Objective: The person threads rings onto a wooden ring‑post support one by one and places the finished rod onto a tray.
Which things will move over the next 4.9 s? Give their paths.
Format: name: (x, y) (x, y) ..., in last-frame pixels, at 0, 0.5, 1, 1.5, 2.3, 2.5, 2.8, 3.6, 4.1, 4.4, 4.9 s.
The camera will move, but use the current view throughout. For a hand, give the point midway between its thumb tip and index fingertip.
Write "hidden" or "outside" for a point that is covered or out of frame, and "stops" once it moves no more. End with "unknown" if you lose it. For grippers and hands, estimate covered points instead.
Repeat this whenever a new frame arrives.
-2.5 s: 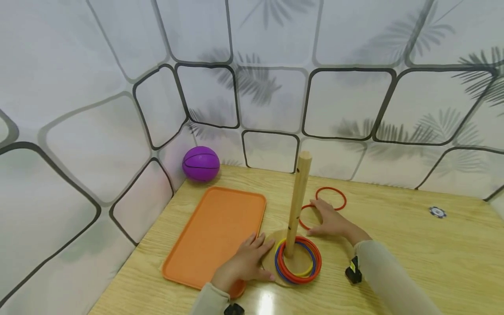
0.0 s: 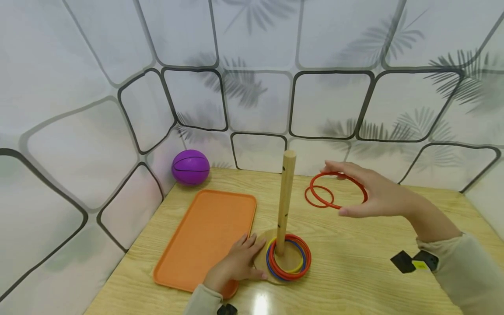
red plastic ring: (339, 191) (347, 167) (328, 151) (303, 157) (292, 195) (291, 205) (290, 219) (290, 246) (292, 250) stops
right hand: (331, 188) (340, 163) (321, 145) (297, 151) (284, 194) (283, 205) (284, 216) (285, 238) (288, 243) (296, 238) (315, 217)

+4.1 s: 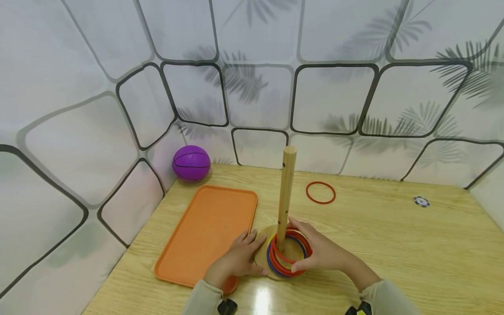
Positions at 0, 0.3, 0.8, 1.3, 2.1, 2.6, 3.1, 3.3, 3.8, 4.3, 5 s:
red plastic ring: (320, 192) (320, 192) (320, 192) (320, 192) (320, 192) (318, 191) (318, 192) (318, 195) (323, 204) (327, 200) (339, 164)
right hand: (289, 240) (297, 235) (316, 214) (322, 196) (322, 188) (318, 189) (318, 190) (318, 192) (324, 200) (328, 194) (346, 153)

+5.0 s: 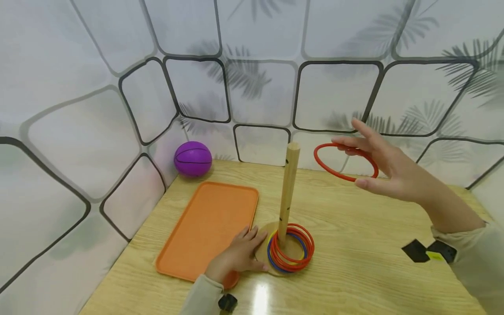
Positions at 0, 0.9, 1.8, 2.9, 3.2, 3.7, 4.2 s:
red plastic ring: (346, 162) (306, 168) (301, 216) (294, 243) stops
right hand: (351, 151) (313, 155) (305, 208) (300, 235) (304, 233) (291, 220) (282, 217)

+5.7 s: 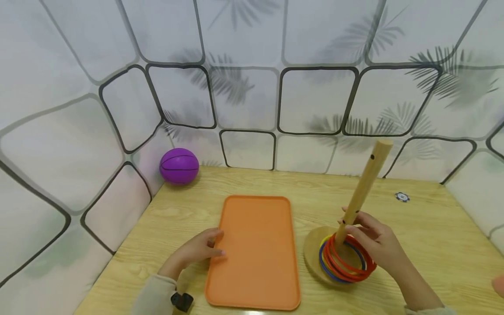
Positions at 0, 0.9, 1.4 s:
red plastic ring: (352, 255) (353, 253) (334, 251)
wooden ring post with stacked rings: (348, 220) (351, 218) (331, 218)
orange tray: (254, 249) (307, 254) (319, 256)
left hand: (224, 241) (274, 242) (282, 242)
right hand: (343, 220) (348, 217) (328, 219)

